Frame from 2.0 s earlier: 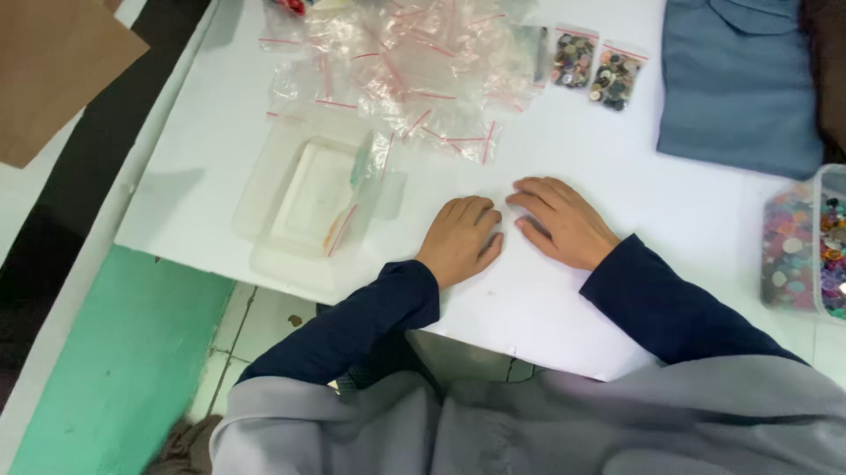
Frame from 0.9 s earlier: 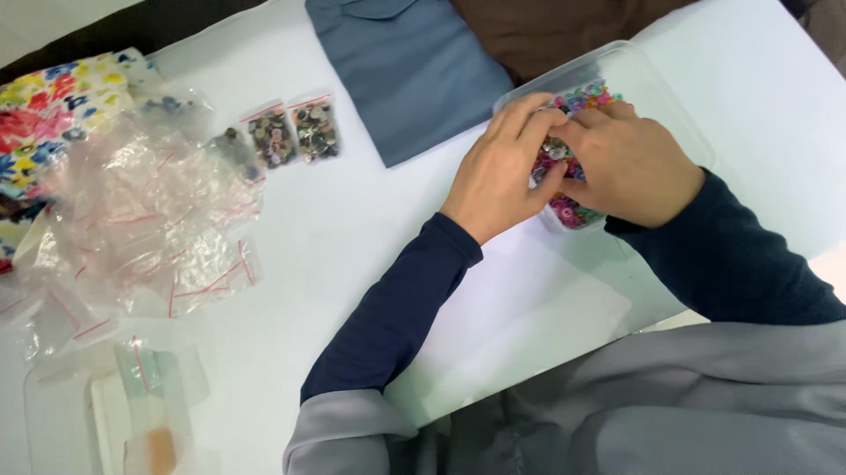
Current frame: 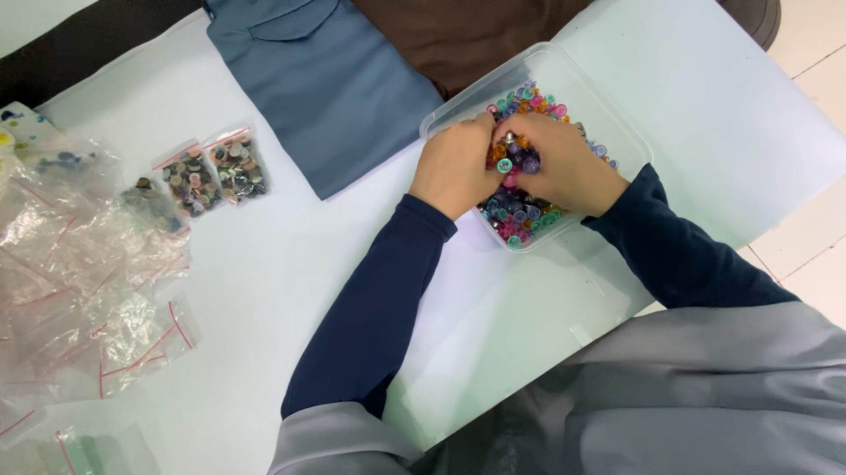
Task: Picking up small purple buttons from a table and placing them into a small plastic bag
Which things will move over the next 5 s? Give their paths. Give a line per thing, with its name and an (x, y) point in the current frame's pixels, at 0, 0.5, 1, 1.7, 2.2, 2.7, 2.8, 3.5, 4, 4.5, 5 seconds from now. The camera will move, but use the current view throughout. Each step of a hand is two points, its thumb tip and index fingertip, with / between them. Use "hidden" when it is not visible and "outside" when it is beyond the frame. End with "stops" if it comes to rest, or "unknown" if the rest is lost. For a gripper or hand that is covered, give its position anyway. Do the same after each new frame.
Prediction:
bunch of multicolored buttons: (518, 156) (517, 140) (522, 143) (523, 163) (527, 163) (532, 163) (531, 162) (536, 167) (524, 162) stops
left hand: (493, 171)/(486, 143) (486, 127)/(494, 120) (492, 143)/(503, 107) (520, 190)/(518, 159) (493, 158)/(505, 142) (528, 212)/(500, 193) (521, 219)/(505, 192) (492, 143)/(503, 143) (510, 138)/(499, 139) (512, 139)/(496, 156) (501, 135)/(505, 123)
right hand: (512, 173)/(492, 131) (499, 138)/(507, 110) (513, 122)/(505, 100) (517, 124)/(504, 99) (526, 108)/(513, 102) (532, 145)/(533, 140) (544, 171)/(535, 153) (549, 115)/(528, 111) (539, 118)/(527, 128) (552, 124)/(530, 149) (540, 122)/(523, 125)

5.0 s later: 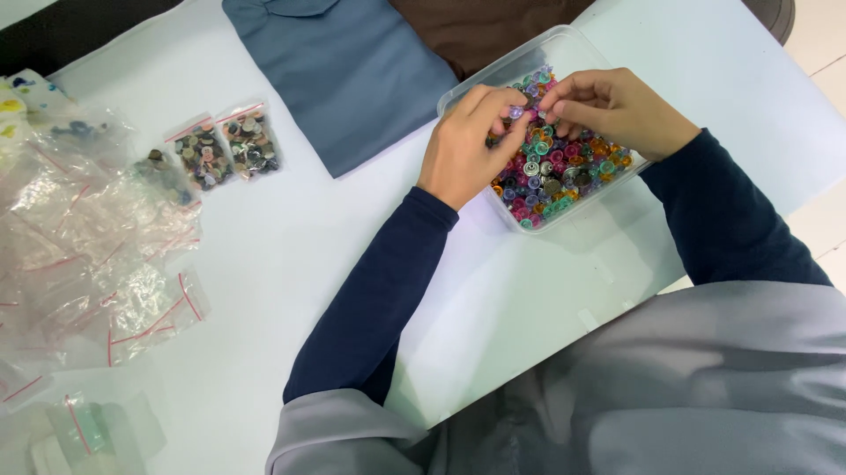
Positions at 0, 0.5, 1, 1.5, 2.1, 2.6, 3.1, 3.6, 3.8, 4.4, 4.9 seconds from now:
small purple button: (516, 112) (377, 196) (358, 226) (355, 225) stops
small purple button: (542, 113) (432, 177) (386, 206) stops
bunch of multicolored buttons: (550, 158) (550, 158) (550, 158) (550, 158) (550, 158) (550, 158) (550, 158) (550, 158) (550, 158) (526, 145) (519, 144)
left hand: (519, 116)/(524, 105) (386, 195)/(379, 192) (362, 231)/(355, 222) (359, 233)/(356, 225) (352, 235)/(354, 226) (355, 232)/(352, 214) (356, 232)/(354, 218) (362, 232)/(350, 206) (385, 214)/(374, 190) (523, 205)/(509, 120) (520, 169)/(506, 128)
right hand: (557, 107)/(540, 110) (434, 188)/(426, 177) (386, 213)/(377, 206) (388, 213)/(377, 207) (387, 216)/(374, 206) (387, 215)/(374, 206) (387, 215)/(375, 206) (390, 219)/(371, 197) (409, 234)/(373, 210) (531, 205)/(516, 116) (512, 165)/(514, 118)

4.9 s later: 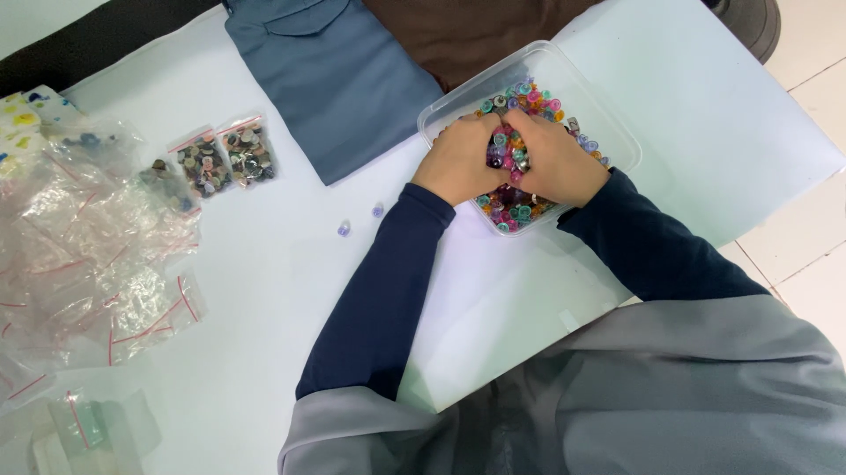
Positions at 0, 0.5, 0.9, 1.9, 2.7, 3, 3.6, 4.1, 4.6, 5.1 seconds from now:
small purple button: hidden hidden hidden (496, 118) hidden hidden hidden (292, 262) stops
small purple button: hidden hidden hidden (515, 120) (512, 106) (513, 116) (402, 192) (320, 248) (322, 249) (328, 244)
bunch of multicolored buttons: (509, 150) (513, 137) (506, 133) (523, 157) (532, 164) (527, 155) stops
left hand: (511, 175)/(497, 136) (488, 129)/(500, 117) (494, 135)/(502, 110) (502, 126)/(503, 132) (512, 123)/(505, 103) (493, 131)/(495, 128) (375, 211)/(394, 191) (300, 263)/(289, 258) (303, 271)/(294, 262) (305, 269)/(299, 260)
right hand: (503, 171)/(505, 126) (510, 158)/(494, 116) (519, 128)/(496, 111) (513, 123)/(512, 125) (519, 106)/(511, 105) (519, 115)/(506, 112) (450, 146)/(414, 147) (324, 253)/(317, 244) (318, 256)/(321, 245) (325, 250)/(329, 239)

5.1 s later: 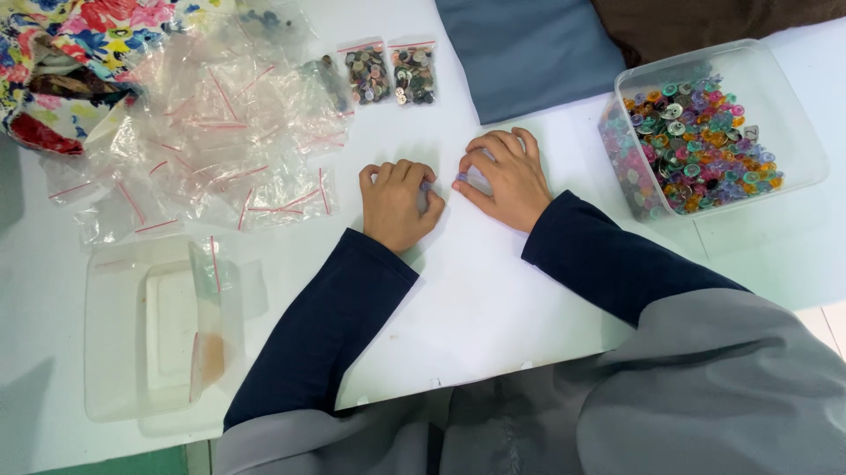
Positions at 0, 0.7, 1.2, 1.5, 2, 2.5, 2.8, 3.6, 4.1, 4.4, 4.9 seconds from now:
bunch of multicolored buttons: (695, 142) (695, 142) (695, 142) (695, 142) (695, 142) (695, 142) (695, 142) (695, 142) (695, 142) (695, 142) (670, 151)
left hand: (430, 195)/(429, 183) (431, 195)/(431, 182) (432, 194)/(431, 182) (444, 197)/(437, 174) (433, 190)/(435, 175) (460, 182)/(459, 171) (463, 183)/(460, 163) (432, 191)/(435, 178) (448, 192)/(447, 165) (567, 169)/(569, 141) (641, 199)/(657, 101)
right hand: (458, 182)/(466, 172) (487, 173)/(494, 162) (494, 173)/(497, 163) (493, 175)/(496, 161) (494, 173)/(497, 161) (493, 172)/(494, 160) (494, 173)/(495, 161) (494, 171)/(495, 161) (501, 180)/(505, 150) (595, 148)/(586, 113) (662, 204)/(665, 119)

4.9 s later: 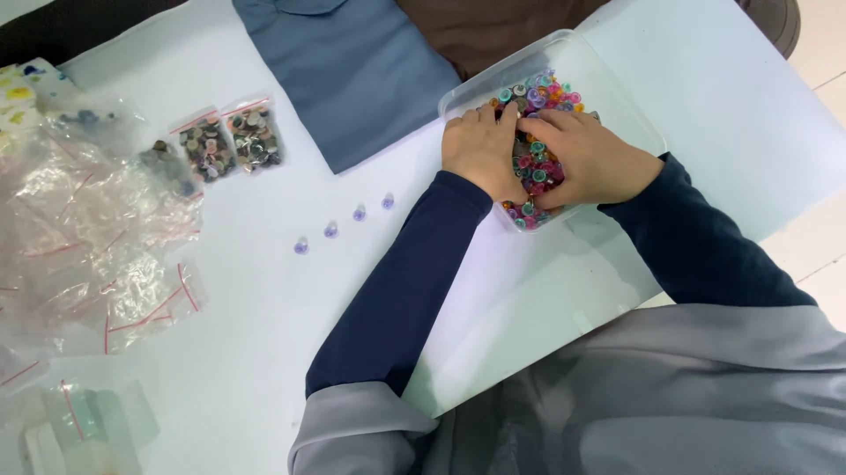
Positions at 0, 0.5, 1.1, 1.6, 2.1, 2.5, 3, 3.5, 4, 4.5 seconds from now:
small purple button: hidden hidden hidden hidden hidden hidden hidden hidden (528, 111) (393, 211)
bunch of multicolored buttons: (534, 152) (529, 147) (524, 142) (531, 148) (531, 150) (531, 154) (531, 155) (531, 156) (521, 166) (521, 166)
left hand: (524, 202)/(511, 103) (514, 167)/(500, 141) (501, 129)/(499, 115) (507, 152)/(515, 128) (487, 136)/(495, 120) (498, 146)/(505, 132) (503, 147)/(512, 141) (500, 134)/(497, 120) (492, 122)/(504, 103) (372, 232)/(377, 217)
right hand: (535, 210)/(515, 125) (528, 171)/(518, 129) (542, 137)/(513, 109) (546, 122)/(530, 109) (526, 162)/(514, 138) (532, 136)/(525, 123) (532, 162)/(526, 144) (535, 160)/(529, 136) (530, 112)/(528, 109) (399, 212)/(388, 204)

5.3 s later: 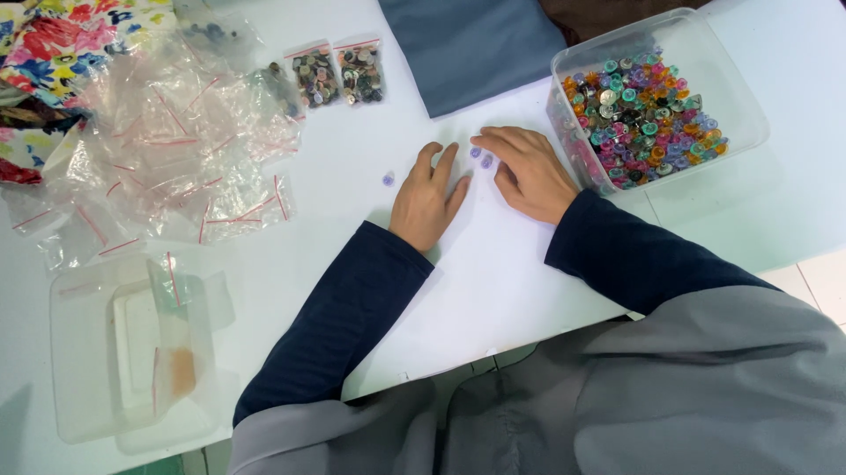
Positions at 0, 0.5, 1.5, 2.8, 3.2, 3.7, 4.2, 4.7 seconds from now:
left hand: (462, 176)/(454, 145) (450, 179)/(457, 151) (574, 132)/(583, 103) (605, 122)/(593, 116) (581, 120)/(596, 104) (597, 162)/(601, 147) (600, 139)/(595, 137) (557, 97)/(560, 94)
right hand: (498, 165)/(473, 145) (482, 163)/(468, 149) (639, 97)/(636, 26) (649, 106)/(616, 96) (636, 114)/(624, 87) (642, 103)/(629, 77) (640, 93)/(622, 95) (603, 81)/(594, 62)

